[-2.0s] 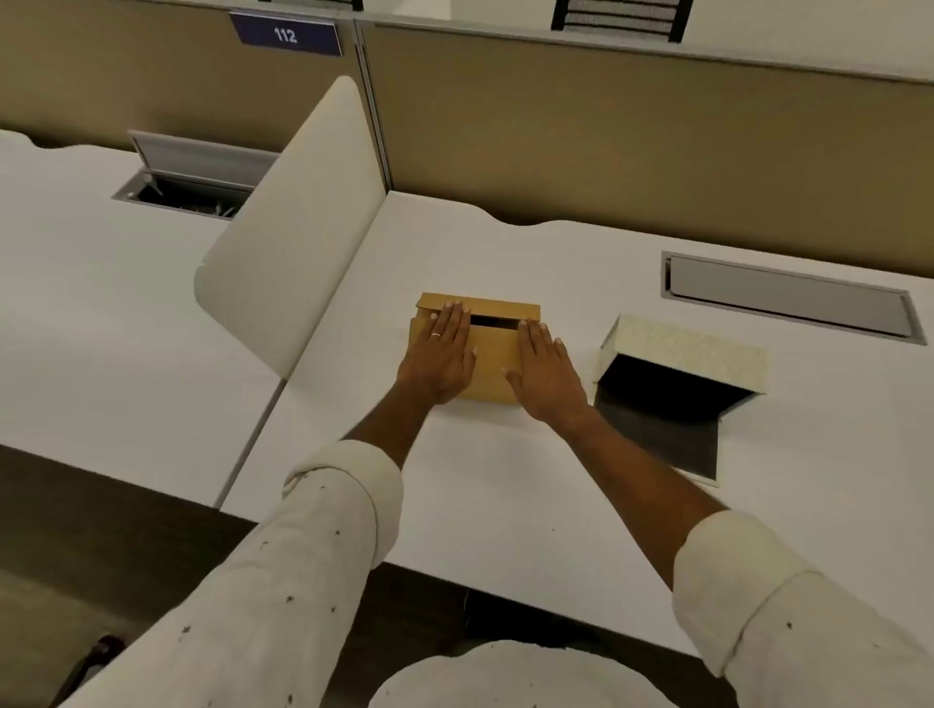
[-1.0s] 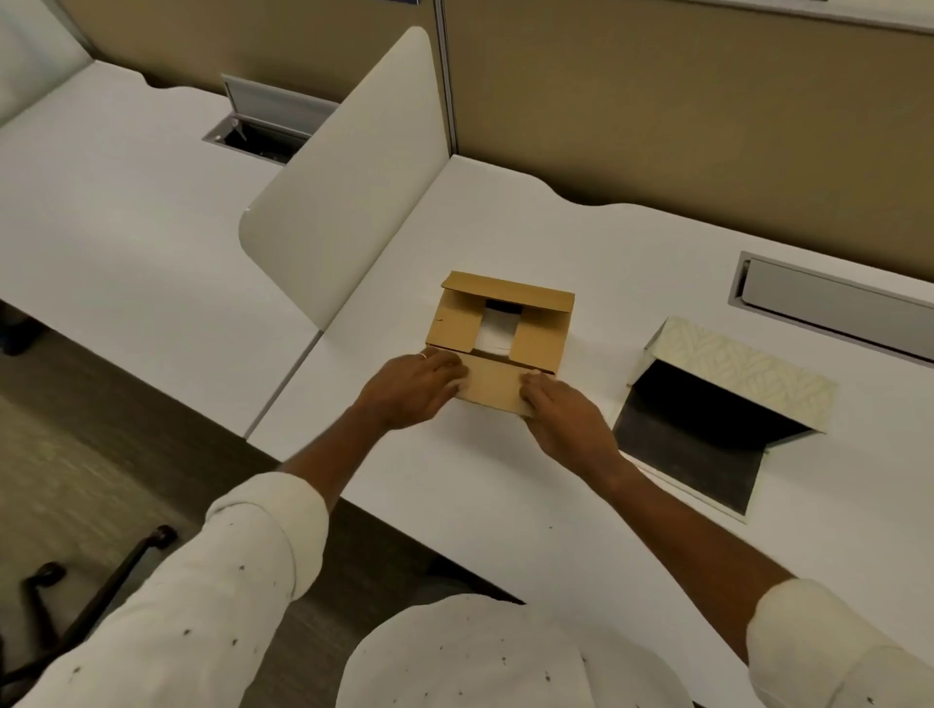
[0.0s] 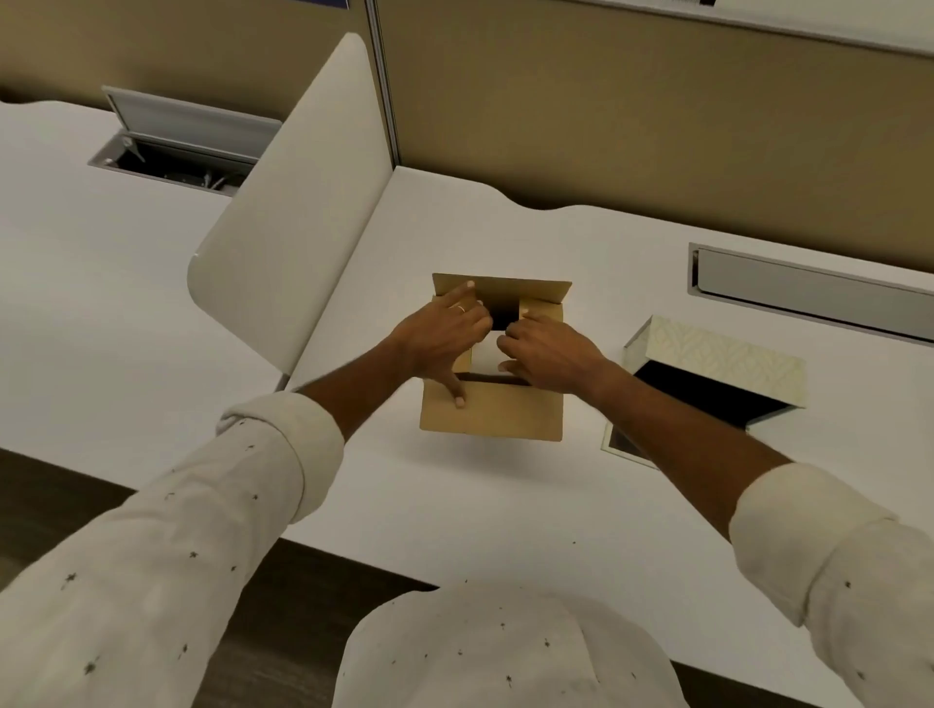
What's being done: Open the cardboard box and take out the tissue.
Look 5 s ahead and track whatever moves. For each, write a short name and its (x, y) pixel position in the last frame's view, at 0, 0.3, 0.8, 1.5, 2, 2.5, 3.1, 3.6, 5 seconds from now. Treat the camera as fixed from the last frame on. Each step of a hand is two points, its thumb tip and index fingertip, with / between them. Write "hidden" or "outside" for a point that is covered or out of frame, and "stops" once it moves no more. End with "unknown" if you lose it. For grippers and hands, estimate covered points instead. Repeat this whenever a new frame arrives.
brown cardboard box: (498, 358) (503, 358) (511, 360) (511, 342) (510, 342) (506, 345) (493, 346) stops
stack of white tissues: (490, 353) (490, 353) (490, 353) (490, 353) (490, 353) (490, 353) (490, 353) (495, 359) (494, 381)
left hand: (466, 403)/(470, 337) (455, 391)/(488, 329) (456, 387)/(495, 335) (448, 393)/(474, 282) (447, 390)/(475, 292) (448, 392)/(473, 294) (481, 326)/(487, 311) (473, 377)/(476, 338) (477, 400)/(474, 357)
right hand: (503, 363)/(512, 350) (528, 352)/(540, 336) (573, 378)/(534, 307) (553, 389)/(533, 291) (549, 399)/(532, 299) (546, 394)/(534, 300) (521, 330)/(520, 325) (522, 371)/(510, 343) (521, 400)/(503, 364)

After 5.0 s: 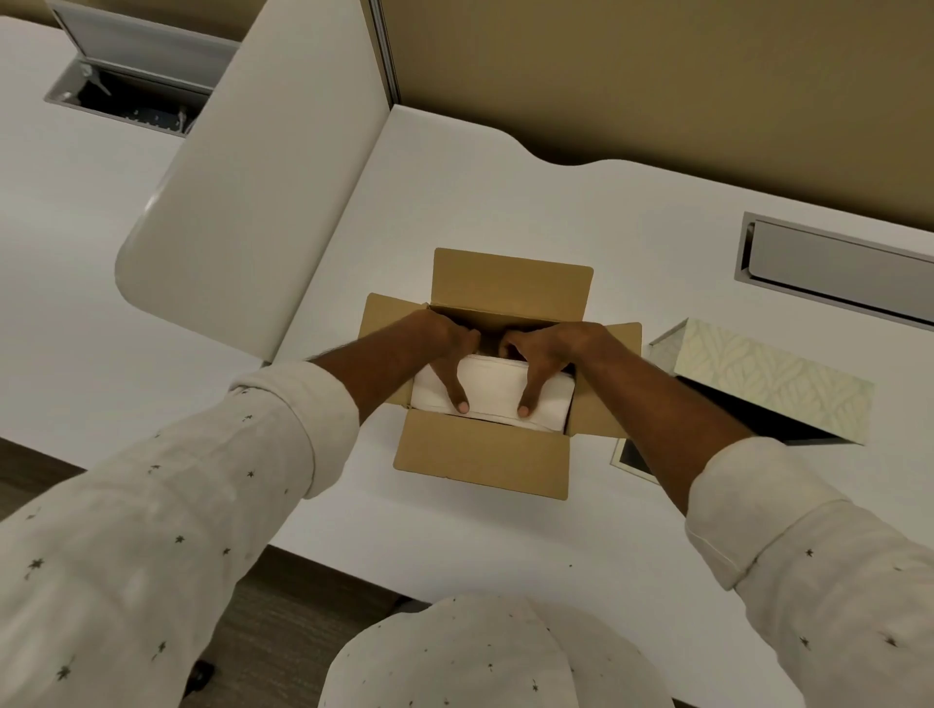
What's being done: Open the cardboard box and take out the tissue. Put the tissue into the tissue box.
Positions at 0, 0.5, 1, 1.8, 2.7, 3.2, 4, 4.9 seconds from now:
stack of white tissues: (492, 390) (485, 387) (480, 369) (474, 341) (482, 328) (512, 362) (755, 499) (724, 448)
left hand: (471, 412)/(474, 352) (457, 413)/(465, 354) (450, 399)/(456, 335) (438, 361)/(429, 283) (402, 267)/(430, 292) (437, 302)/(449, 328) (719, 400)/(687, 412) (664, 392)/(642, 402)
right hand: (521, 416)/(506, 363) (510, 421)/(494, 360) (514, 398)/(500, 318) (517, 346)/(558, 264) (527, 310)/(531, 301) (564, 347)/(575, 312) (816, 513)/(804, 480) (783, 452)/(776, 444)

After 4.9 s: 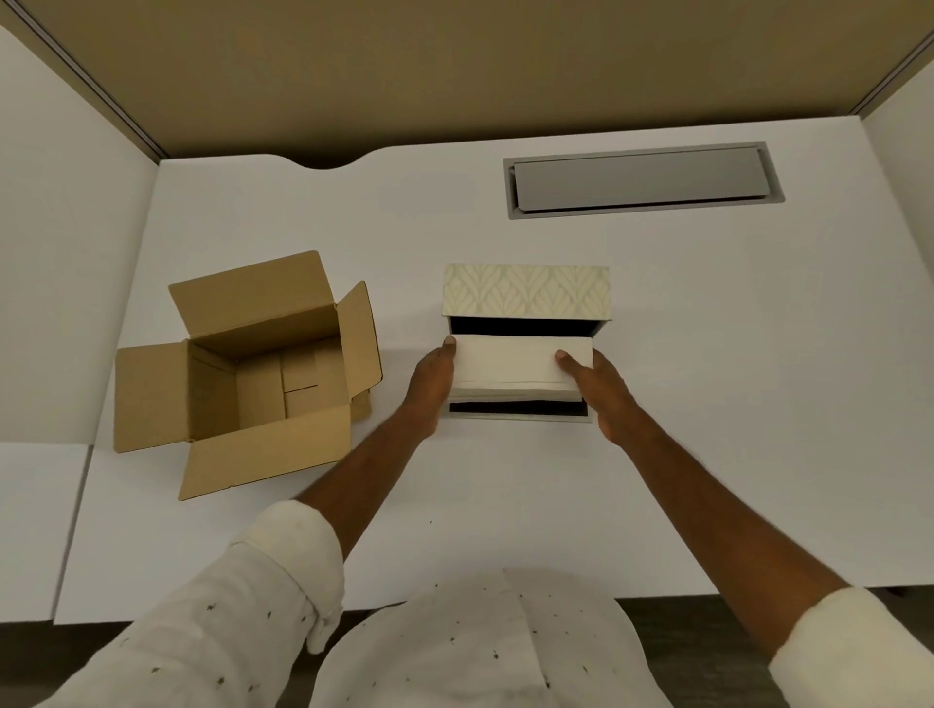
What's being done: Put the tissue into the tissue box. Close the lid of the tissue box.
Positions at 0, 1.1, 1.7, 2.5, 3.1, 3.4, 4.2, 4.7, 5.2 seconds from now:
stack of white tissues: (520, 366) (522, 366) (521, 368) (522, 368) (523, 367) (523, 373) (518, 371) (519, 391) (520, 404)
cream patterned tissue box: (525, 318) (525, 318) (525, 318) (525, 318) (525, 318) (523, 319) (525, 322) (526, 347) (525, 363)
left hand: (448, 336)/(450, 352) (458, 352)/(448, 348) (460, 349)/(447, 347) (458, 353)/(450, 350) (459, 347)/(439, 345) (527, 404)/(519, 358) (530, 436)/(527, 379) (520, 447)/(525, 401) (511, 462)/(512, 411)
right hand: (558, 351)/(567, 347) (569, 351)/(577, 360) (566, 354)/(576, 361) (568, 354)/(577, 360) (584, 344)/(603, 350) (583, 290)/(594, 258) (534, 344)/(538, 290) (563, 375)/(542, 320) (566, 405)/(539, 355)

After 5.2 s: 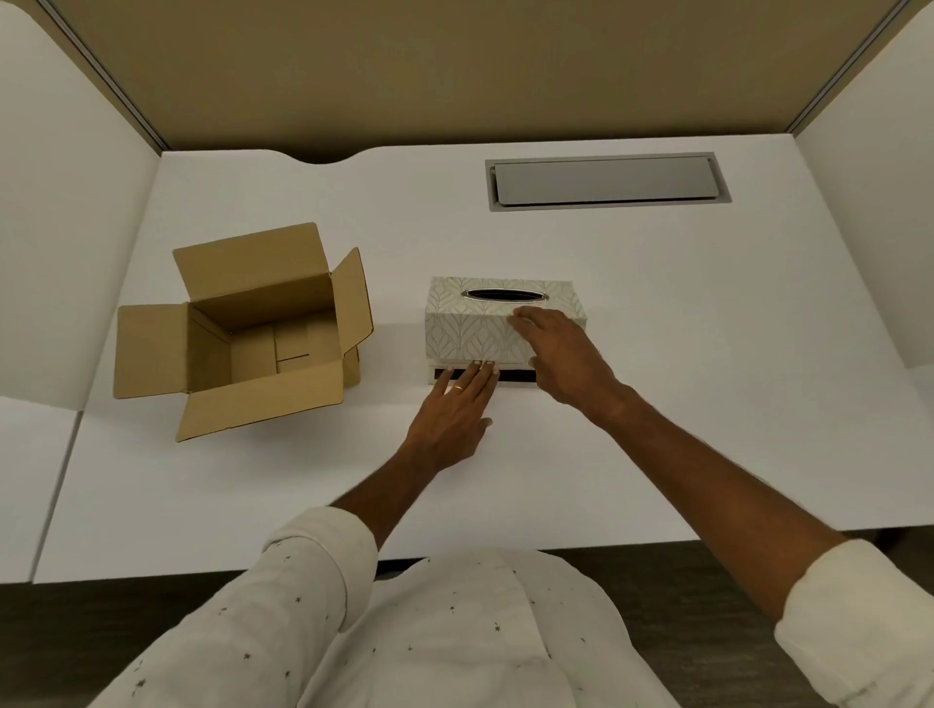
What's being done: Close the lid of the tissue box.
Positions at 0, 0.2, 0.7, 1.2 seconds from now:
cream patterned tissue box: (504, 323) (502, 334) (503, 339) (523, 319)
left hand: (491, 418)/(492, 371) (487, 406)/(491, 370) (466, 390)/(453, 341) (499, 371)/(475, 320)
right hand: (540, 358)/(516, 313) (545, 384)/(514, 351) (551, 403)/(516, 351) (542, 375)/(556, 326)

